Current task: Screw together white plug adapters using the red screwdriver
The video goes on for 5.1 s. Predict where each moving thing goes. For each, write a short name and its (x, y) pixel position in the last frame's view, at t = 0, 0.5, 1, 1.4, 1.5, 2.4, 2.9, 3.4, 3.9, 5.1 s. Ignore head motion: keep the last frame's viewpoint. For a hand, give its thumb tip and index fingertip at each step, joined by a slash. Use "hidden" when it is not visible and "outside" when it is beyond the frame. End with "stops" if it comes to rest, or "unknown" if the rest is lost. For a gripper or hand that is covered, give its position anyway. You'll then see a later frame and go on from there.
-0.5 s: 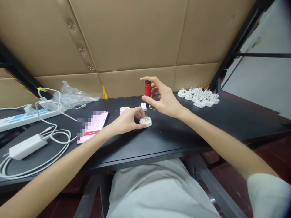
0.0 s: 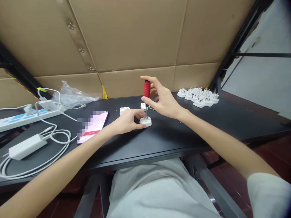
right hand: (143, 99)/(141, 80) (146, 99)/(141, 80) (149, 100)/(142, 80) stops

